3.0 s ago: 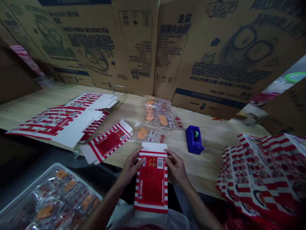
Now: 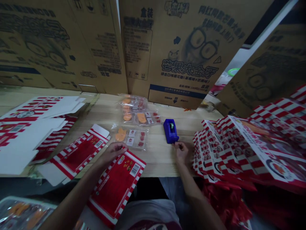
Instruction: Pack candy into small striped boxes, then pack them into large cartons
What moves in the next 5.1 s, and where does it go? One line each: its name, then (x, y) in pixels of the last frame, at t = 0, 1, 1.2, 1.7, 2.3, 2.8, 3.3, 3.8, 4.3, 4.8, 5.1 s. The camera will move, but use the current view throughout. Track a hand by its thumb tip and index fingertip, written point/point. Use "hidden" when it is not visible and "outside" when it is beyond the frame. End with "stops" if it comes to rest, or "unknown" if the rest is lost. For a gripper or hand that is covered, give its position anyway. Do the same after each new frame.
red and white striped candy box: (116, 185) (111, 203) (100, 208) (94, 186) (89, 176) (113, 155) (117, 155) (120, 158) (121, 158) (124, 162) (125, 163)
clear candy packet with orange and red gummies: (130, 137) (130, 137) (130, 137) (131, 136) (145, 155) (166, 157) (161, 152) (160, 160) (159, 160) (161, 159) (158, 159)
left hand: (128, 150)/(127, 150) (130, 165)/(131, 165) (112, 168)/(115, 166) (63, 172)/(60, 171) (50, 172)/(46, 171) (110, 169)/(95, 154) (119, 166)/(118, 142) (125, 171)/(125, 145) (126, 171)/(126, 146) (127, 178)/(132, 150) (129, 181)/(131, 152)
right hand: (176, 142)/(174, 145) (131, 179)/(129, 174) (120, 172)/(121, 175) (125, 130)/(125, 129) (141, 139)/(139, 140) (169, 143)/(168, 144) (154, 136)/(152, 133) (150, 141)/(145, 136) (145, 146)/(139, 146) (146, 148)/(146, 142) (169, 151)/(170, 147)

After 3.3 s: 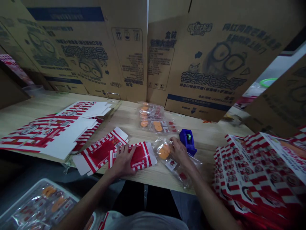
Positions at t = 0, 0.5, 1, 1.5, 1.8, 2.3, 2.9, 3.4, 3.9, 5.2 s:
red and white striped candy box: (132, 157) (135, 161) (136, 161) (139, 166) (139, 166) (139, 168) (139, 162) (150, 189) (151, 196) (149, 201)
clear candy packet with orange and red gummies: (176, 162) (175, 170) (174, 170) (175, 169) (172, 169) (164, 171) hidden hidden hidden hidden
left hand: (134, 169)/(134, 146) (139, 175)/(140, 149) (140, 175)/(142, 150) (140, 183)/(146, 155) (141, 186)/(146, 157) (143, 186)/(146, 158) (145, 173)/(139, 149) (142, 170)/(137, 153) (147, 177)/(144, 172) (144, 167)/(144, 169)
right hand: (170, 144)/(168, 140) (165, 149)/(160, 143) (160, 153)/(154, 152) (160, 155)/(161, 150) (185, 162)/(186, 159) (161, 164)/(160, 162) (167, 164)/(171, 163) (164, 167)/(166, 159) (162, 171)/(163, 173) (156, 168)/(157, 169)

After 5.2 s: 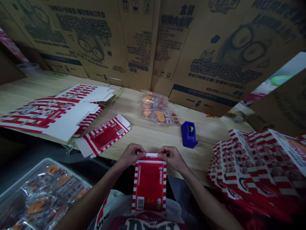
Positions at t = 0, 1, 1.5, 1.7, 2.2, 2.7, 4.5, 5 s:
red and white striped candy box: (150, 184) (148, 184) (149, 183) (149, 184) (151, 182) (151, 185) (228, 148) outside
left hand: (146, 155)/(146, 156) (150, 157)/(150, 158) (150, 156)/(149, 158) (151, 156)/(149, 158) (155, 156)/(154, 157) (153, 158)/(152, 160) unknown

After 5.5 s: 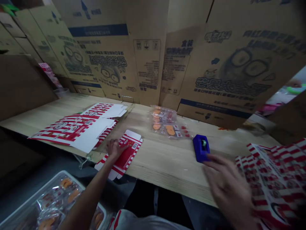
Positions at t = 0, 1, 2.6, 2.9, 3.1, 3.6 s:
red and white striped candy box: (120, 154) (123, 156) (169, 162) (168, 178) (162, 184) (162, 188)
left hand: (127, 144)/(118, 143) (137, 162)/(127, 139) (158, 171)/(159, 172) (157, 162)/(160, 164) (156, 161)/(158, 159) (155, 171)/(153, 158)
right hand: (192, 166)/(189, 163) (130, 133)/(132, 135) (175, 151)/(173, 148) (173, 164)/(170, 162) (172, 167)/(171, 162) (174, 169)/(171, 162)

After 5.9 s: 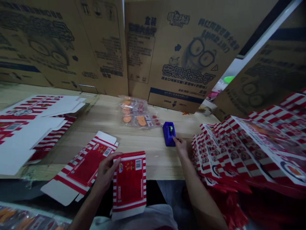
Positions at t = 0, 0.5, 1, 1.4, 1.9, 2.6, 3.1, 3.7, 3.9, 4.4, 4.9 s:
red and white striped candy box: (130, 183) (117, 186) (112, 190) (114, 191) (114, 190) (124, 170) (126, 167) (126, 165) (124, 165) (125, 165) (127, 166)
clear candy packet with orange and red gummies: (148, 121) (148, 121) (148, 121) (148, 121) (148, 121) (148, 121) (134, 127) (168, 159) (167, 165) (163, 160) (163, 162)
left hand: (120, 160)/(121, 154) (123, 152)/(124, 151) (134, 157)/(133, 157) (135, 161)/(134, 161) (129, 156)/(130, 155) (119, 191)/(128, 156) (125, 187)/(134, 153) (131, 179)/(131, 151) (131, 178)/(130, 151) (131, 181)/(134, 152) (134, 184)/(137, 153)
right hand: (174, 136)/(174, 138) (175, 144)/(175, 146) (153, 158)/(155, 160) (135, 169)/(140, 167) (137, 162)/(139, 164) (136, 115)/(138, 115) (142, 116)/(142, 118) (167, 140)/(164, 135) (161, 147)/(154, 144) (149, 155)/(144, 156) (173, 152)/(171, 153)

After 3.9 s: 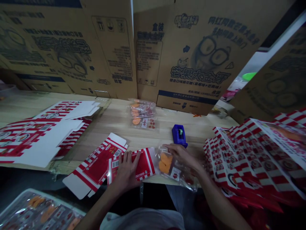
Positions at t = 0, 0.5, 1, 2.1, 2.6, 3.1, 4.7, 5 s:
red and white striped candy box: (133, 166) (133, 166) (135, 167) (146, 191) (144, 196) (142, 199) (145, 180) (144, 183)
clear candy packet with orange and red gummies: (176, 169) (171, 164) (171, 166) hidden hidden hidden hidden hidden
left hand: (140, 179)/(139, 153) (139, 182)/(142, 153) (142, 186)/(145, 155) (141, 173)/(138, 158) (136, 167)/(133, 172) (135, 169)/(136, 172) (141, 165)/(139, 169) (140, 165)/(139, 168)
right hand: (169, 150)/(162, 147) (158, 158)/(152, 159) (183, 156)/(180, 157) (160, 169)/(162, 160) (155, 167)/(158, 169) (153, 167)/(150, 171) (184, 140)/(184, 142) unknown

